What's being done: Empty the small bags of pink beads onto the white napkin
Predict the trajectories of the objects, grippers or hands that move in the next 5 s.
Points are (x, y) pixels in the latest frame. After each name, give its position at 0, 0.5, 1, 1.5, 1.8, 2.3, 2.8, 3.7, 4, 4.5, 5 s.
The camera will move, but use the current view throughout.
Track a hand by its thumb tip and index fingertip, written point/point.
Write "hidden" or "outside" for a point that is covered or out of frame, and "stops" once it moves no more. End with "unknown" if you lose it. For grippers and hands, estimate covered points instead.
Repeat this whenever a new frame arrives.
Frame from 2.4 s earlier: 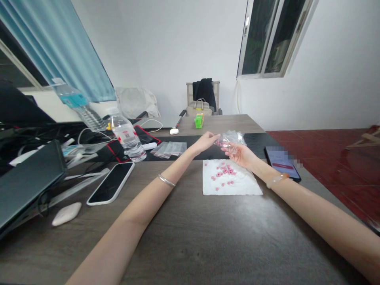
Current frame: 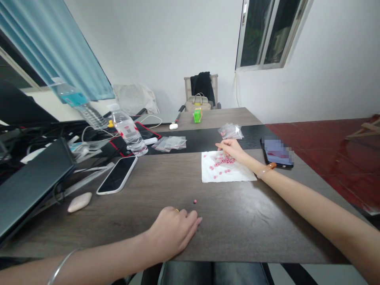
left hand: (197, 224)/(190, 226) (202, 175)/(192, 177) (210, 160)/(204, 165) (218, 150)/(218, 156) (206, 146)/(204, 148) (209, 152)/(206, 157) (209, 146)/(204, 154) (208, 150)/(205, 151) (221, 142)/(220, 138) (219, 141)/(222, 141) (223, 140)/(224, 141)
right hand: (215, 144)/(220, 151) (216, 143)/(220, 150) (218, 143)/(220, 148) (219, 142)/(220, 147) (219, 141)/(221, 147) (223, 140)/(224, 145) (222, 141)/(222, 147) (235, 139)/(237, 134) (234, 136)/(237, 128) (230, 140)/(228, 139) (226, 138)/(225, 144)

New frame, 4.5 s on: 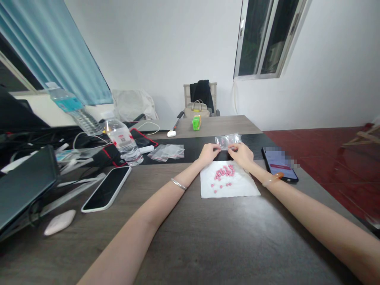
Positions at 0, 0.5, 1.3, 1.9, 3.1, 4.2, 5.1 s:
left hand: (220, 150)/(222, 150) (224, 149)/(225, 150) (224, 150)/(224, 153) (225, 152)/(226, 153) (227, 148)/(225, 149) (220, 142)/(218, 140) (222, 136)/(222, 133)
right hand: (231, 149)/(228, 148) (227, 148)/(226, 153) (228, 151)/(226, 153) (228, 152)/(225, 155) (229, 146)/(229, 148) (229, 148)/(227, 147) (235, 143)/(231, 144)

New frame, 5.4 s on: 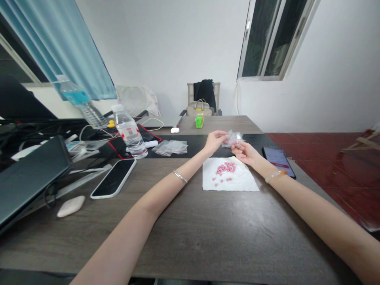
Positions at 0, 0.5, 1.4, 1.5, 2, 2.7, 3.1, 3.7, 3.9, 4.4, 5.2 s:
left hand: (227, 136)/(227, 135) (226, 128)/(228, 132) (226, 134)/(228, 135) (228, 135)/(229, 135) (229, 133)/(230, 136) (231, 140)/(234, 133) (229, 144)/(234, 134) (229, 138)/(225, 140) (224, 135)/(221, 137) (222, 134)/(221, 136) (220, 128)/(220, 129)

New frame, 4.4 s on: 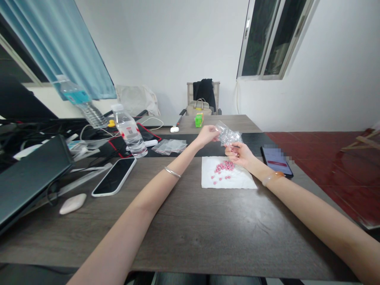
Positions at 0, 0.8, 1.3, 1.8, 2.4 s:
small clear plastic bag: (226, 134) (225, 135) (179, 141) (178, 145) (176, 147)
handful of pink beads: (235, 150) (235, 151) (234, 154) (231, 157) (229, 160)
left hand: (221, 132)/(219, 134) (218, 127)/(219, 128) (184, 139)/(181, 136) (188, 139)/(182, 134) (189, 142)/(185, 137)
right hand: (231, 146)/(228, 145) (227, 146)/(229, 146) (227, 142)/(231, 147) (225, 145)/(227, 152) (224, 145)/(222, 152)

